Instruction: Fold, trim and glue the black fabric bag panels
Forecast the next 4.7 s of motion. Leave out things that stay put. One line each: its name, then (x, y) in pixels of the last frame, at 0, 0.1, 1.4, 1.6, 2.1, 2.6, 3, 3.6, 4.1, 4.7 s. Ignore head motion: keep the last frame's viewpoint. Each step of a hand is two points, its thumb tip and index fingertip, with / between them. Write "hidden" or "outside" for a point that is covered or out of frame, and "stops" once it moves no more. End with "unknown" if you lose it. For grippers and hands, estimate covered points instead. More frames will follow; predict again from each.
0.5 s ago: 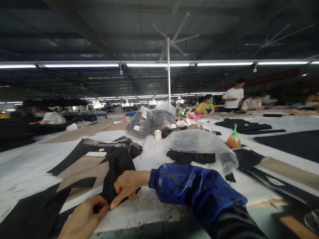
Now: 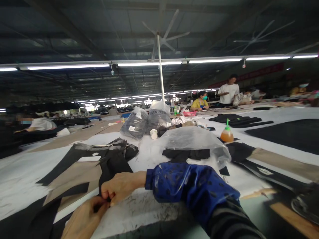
black panel with beige pocket: (65, 201) (61, 202) (63, 200) (61, 197) (61, 202) (62, 200) (65, 197) (68, 195) stops
curved black fabric strip: (107, 174) (103, 179) (96, 187) (96, 181) (35, 224) (32, 226) (35, 221) (38, 219) (41, 214) (37, 219)
right hand: (110, 204)/(107, 200) (111, 206)/(109, 202) (100, 211)/(106, 207) (106, 203)/(104, 200) (104, 199)/(101, 204) (102, 203)/(101, 202) (101, 205)/(102, 202) (88, 213)/(102, 202) (99, 204)/(100, 205) (90, 214)/(98, 206)

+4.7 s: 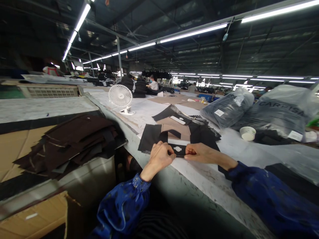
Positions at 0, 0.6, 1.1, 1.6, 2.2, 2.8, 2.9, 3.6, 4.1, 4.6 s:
curved black fabric strip: (164, 137) (163, 137) (164, 137) (170, 139) stops
left hand: (174, 155)/(174, 157) (173, 155)/(173, 156) (177, 155)/(177, 157) (171, 147)/(173, 145) (173, 155)/(173, 156) (175, 156)/(176, 157) (176, 155)/(177, 157) (173, 154)/(172, 156) stops
right hand: (185, 157)/(189, 157) (177, 156)/(189, 157) (182, 157)/(182, 156) (186, 158)/(188, 157) (181, 158)/(187, 156) (180, 155)/(185, 152) (181, 156)/(182, 154) (180, 156)/(181, 157) (176, 156)/(182, 157) (176, 153)/(177, 151)

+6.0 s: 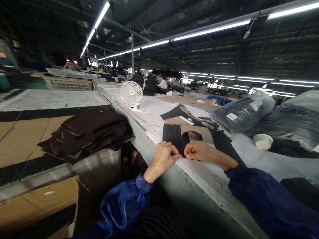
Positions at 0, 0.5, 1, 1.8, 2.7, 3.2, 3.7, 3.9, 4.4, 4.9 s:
black panel with beige pocket: (195, 135) (195, 135) (195, 134) (197, 134) (194, 133) (194, 133) (195, 133) (196, 133) (194, 137) (184, 142)
curved black fabric strip: (185, 141) (185, 140) (185, 136) (188, 138) (186, 138) (185, 137) (185, 138) (186, 137) (184, 140) (172, 136)
left hand: (181, 155)/(178, 157) (179, 153)/(178, 155) (179, 153)/(177, 153) (176, 152)/(175, 155) (176, 153)/(172, 153) (173, 152)/(173, 154) (171, 151)/(172, 147) (170, 151)/(173, 150) (171, 156)/(174, 153) (153, 129)/(153, 136)
right hand: (189, 156)/(187, 157) (186, 156)/(186, 157) (184, 154)/(182, 151) (185, 156)/(187, 156) (178, 154)/(187, 155) (178, 154)/(187, 156) (177, 154)/(188, 154) (177, 154)/(187, 155) (173, 153)/(182, 160) (184, 156)/(179, 140)

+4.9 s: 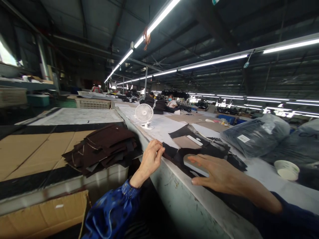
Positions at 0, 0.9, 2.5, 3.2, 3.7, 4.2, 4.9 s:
black panel with beige pocket: (192, 163) (188, 162) (199, 143) (207, 139) (207, 139) (196, 140) hidden
curved black fabric strip: (181, 156) hidden (204, 132) hidden hidden hidden hidden
black panel with beige pocket and white tab: (189, 141) (189, 141) hidden (184, 147) (184, 146) (139, 157) (170, 152)
left hand: (163, 148)/(163, 155) (181, 168)/(192, 149) (197, 164)/(197, 161) (179, 140)/(181, 142) (183, 148)/(181, 145) (130, 146)/(132, 139) (156, 160)/(154, 153)
right hand: (192, 177)/(187, 160) (189, 158)/(186, 166) (220, 140)/(215, 142) (193, 169)/(187, 169) (201, 147)/(201, 145) (198, 141)/(199, 139) (219, 133)/(199, 146)

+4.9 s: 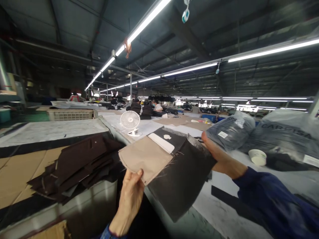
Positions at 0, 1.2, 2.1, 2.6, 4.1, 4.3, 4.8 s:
black panel with beige pocket and white tab: (157, 158) (191, 236) (190, 234) (187, 232) (181, 224) (180, 223) (183, 226)
left hand: (142, 170)/(140, 163) (189, 196)/(186, 196) (194, 194)/(183, 194) (182, 196)/(181, 193) (176, 179)/(175, 186) (175, 178)/(173, 186) (154, 166)/(162, 164)
right hand: (198, 134)/(183, 149) (194, 201)/(177, 179) (195, 193)/(183, 179) (192, 197)/(184, 182) (180, 181)/(184, 187) (184, 173)/(184, 176) (191, 188)/(191, 186)

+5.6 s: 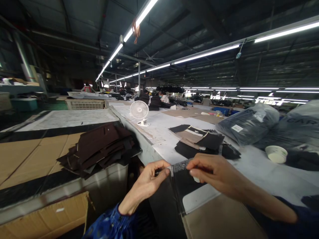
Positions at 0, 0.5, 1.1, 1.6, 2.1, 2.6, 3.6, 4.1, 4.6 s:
black panel with beige pocket and white tab: (212, 209) (206, 226) (204, 225) (206, 224) (219, 223) (200, 209) (182, 203) (193, 190) (198, 195)
second curved black fabric strip: hidden hidden hidden hidden outside (314, 214) (291, 217) (269, 198) (241, 195)
left hand: (173, 168)/(172, 176) (177, 179)/(177, 189) (181, 186)/(179, 186) (179, 178)/(176, 187) (183, 187)/(182, 195) (172, 173)/(165, 175) (157, 176)/(152, 173) (166, 174)/(163, 171) (164, 175)/(161, 183)
right hand: (192, 168)/(191, 171) (185, 190)/(190, 193) (191, 186)/(193, 192) (187, 184)/(189, 187) (182, 192)/(182, 179) (224, 151)/(217, 153) (275, 198)/(260, 197) (259, 170)/(265, 177) (215, 163)/(223, 179)

